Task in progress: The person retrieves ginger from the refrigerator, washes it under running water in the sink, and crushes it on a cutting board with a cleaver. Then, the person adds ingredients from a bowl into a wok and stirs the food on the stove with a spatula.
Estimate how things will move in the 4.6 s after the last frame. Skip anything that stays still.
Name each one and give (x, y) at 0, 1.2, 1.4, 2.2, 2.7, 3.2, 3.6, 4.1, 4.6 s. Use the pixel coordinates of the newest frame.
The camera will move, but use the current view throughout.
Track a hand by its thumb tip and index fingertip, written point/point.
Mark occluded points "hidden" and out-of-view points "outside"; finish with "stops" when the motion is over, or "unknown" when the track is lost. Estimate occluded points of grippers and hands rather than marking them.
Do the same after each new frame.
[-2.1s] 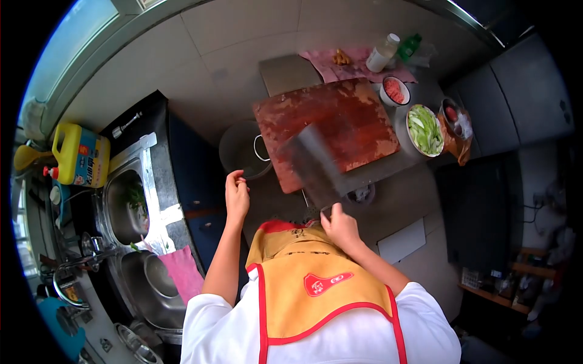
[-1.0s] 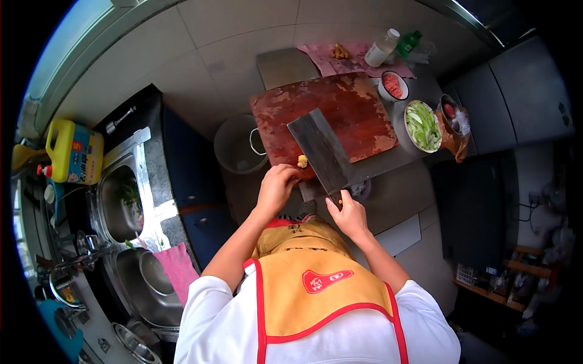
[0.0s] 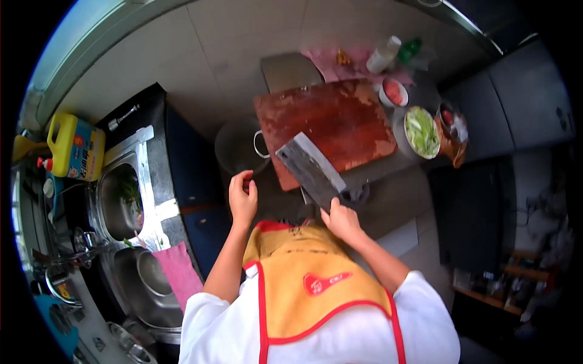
steel cleaver: (312, 171) (350, 164) (353, 153) (336, 153) (312, 165) (306, 163) (339, 142) (343, 144) (335, 145)
small piece of ginger: hidden (310, 153) (307, 157) (307, 167) (306, 163) (307, 162) (307, 163) (311, 165) (305, 150)
left hand: (252, 182)/(251, 173) (308, 156)/(312, 143) (306, 164)/(308, 149) (297, 178)/(303, 170) (298, 178)/(307, 168) (298, 176)/(306, 167) (301, 169)/(302, 155) (305, 170)/(310, 161) (303, 141)/(308, 137)
right hand: (323, 206)/(336, 202) (357, 200)/(361, 206) (362, 195)/(366, 200) (357, 195)/(356, 199) (344, 194)/(354, 190) (337, 194)/(348, 190) (359, 178)/(360, 180) (361, 177)/(363, 185) (358, 177)/(357, 187)

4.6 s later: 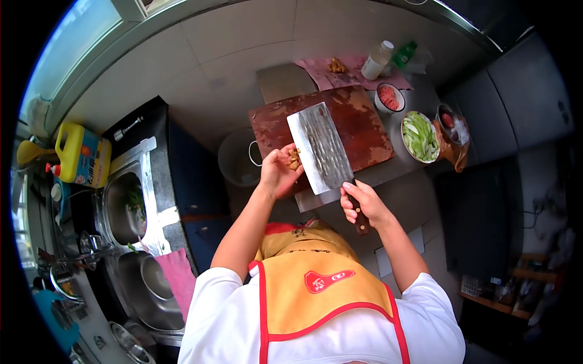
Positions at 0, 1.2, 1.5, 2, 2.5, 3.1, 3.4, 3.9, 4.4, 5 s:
steel cleaver: (323, 153) (346, 121) (346, 121) hidden hidden hidden hidden hidden hidden hidden
small piece of ginger: (294, 159) (280, 288) (306, 359) outside outside outside stops
left hand: (292, 150)/(298, 146) (266, 293)/(271, 281) (296, 362)/(296, 360) outside outside outside stops
right hand: (347, 184)/(346, 195) (286, 212)/(283, 213) outside outside outside outside outside outside outside outside

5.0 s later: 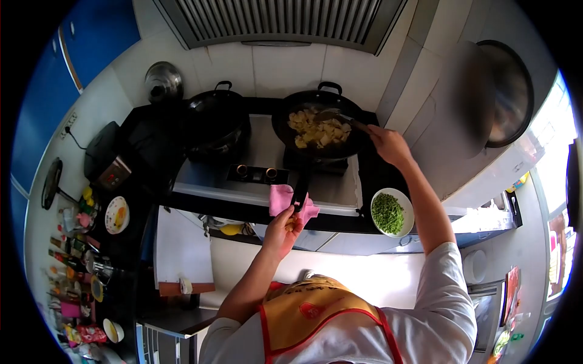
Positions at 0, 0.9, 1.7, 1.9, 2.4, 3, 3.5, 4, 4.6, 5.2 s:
metal spatula with wooden handle: (346, 119) (359, 124) (347, 126) (328, 120) (342, 117) (345, 127) (337, 113) (319, 116) (323, 129) (315, 125)
right hand: (374, 137)/(371, 128) (359, 98)/(363, 101) (350, 103)/(354, 106) (333, 103)/(337, 104) (349, 105)/(352, 106) (353, 109)/(355, 113) (347, 116)/(351, 114) (332, 115)/(334, 114) (333, 109)/(335, 112) (323, 131)/(318, 123)

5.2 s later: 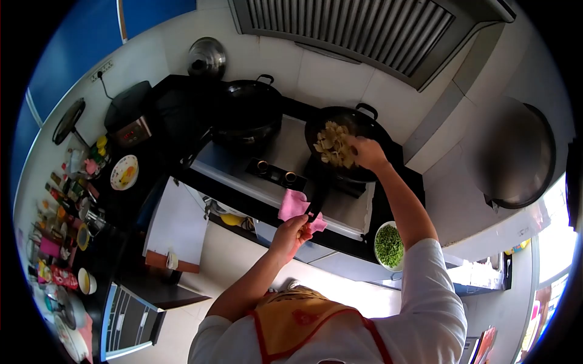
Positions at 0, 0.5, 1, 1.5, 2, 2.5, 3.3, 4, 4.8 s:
metal spatula with wooden handle: (347, 143) (345, 162) (344, 157) (366, 175) (364, 141) (351, 147) (391, 152) (397, 147) (364, 161)
left hand: (303, 216)/(307, 221) (304, 216)/(307, 221) (303, 217)/(307, 221) (304, 216)/(307, 222) (303, 219)/(307, 223) (303, 216)/(307, 221) (346, 143)/(345, 145) (320, 152)/(320, 148) (312, 214)/(317, 216)
right hand: (353, 151)/(350, 142) (362, 182)/(360, 177) (355, 163)/(352, 157) (388, 201)/(386, 200) (378, 164)/(375, 162) (364, 172)/(364, 170) (400, 177)/(398, 174) (406, 179)/(404, 172) (374, 203)/(371, 196)

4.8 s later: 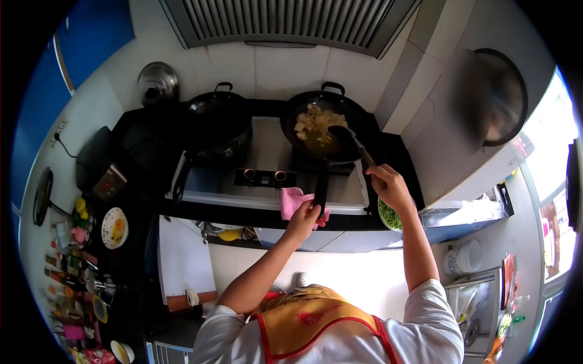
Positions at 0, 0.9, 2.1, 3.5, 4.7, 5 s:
metal spatula with wooden handle: (353, 141) (342, 135) (346, 134) (363, 123) (356, 147) (343, 138)
right hand: (374, 177)/(370, 171) (356, 163)/(352, 158) (357, 160)/(353, 155) (366, 111)/(367, 114) (382, 171)/(380, 170) (361, 162)/(360, 160)

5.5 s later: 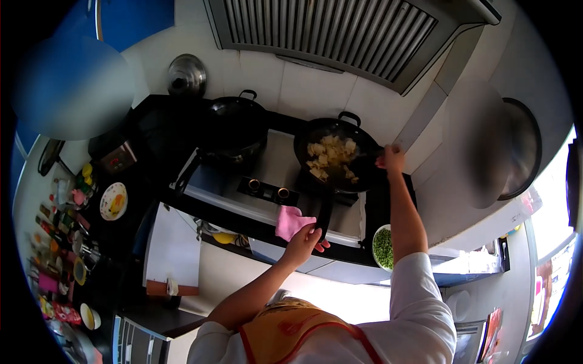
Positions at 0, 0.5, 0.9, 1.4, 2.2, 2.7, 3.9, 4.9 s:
metal spatula with wooden handle: (369, 161) (381, 165) (348, 160) (362, 159) (348, 165) (369, 173) (356, 145) (343, 162)
right hand: (385, 144)/(385, 148) (395, 147)/(397, 151) (363, 145)/(364, 150) (380, 152)/(381, 156) (366, 153)/(365, 158) (384, 151)/(386, 157) (374, 147)/(374, 145) (362, 176)/(360, 171)

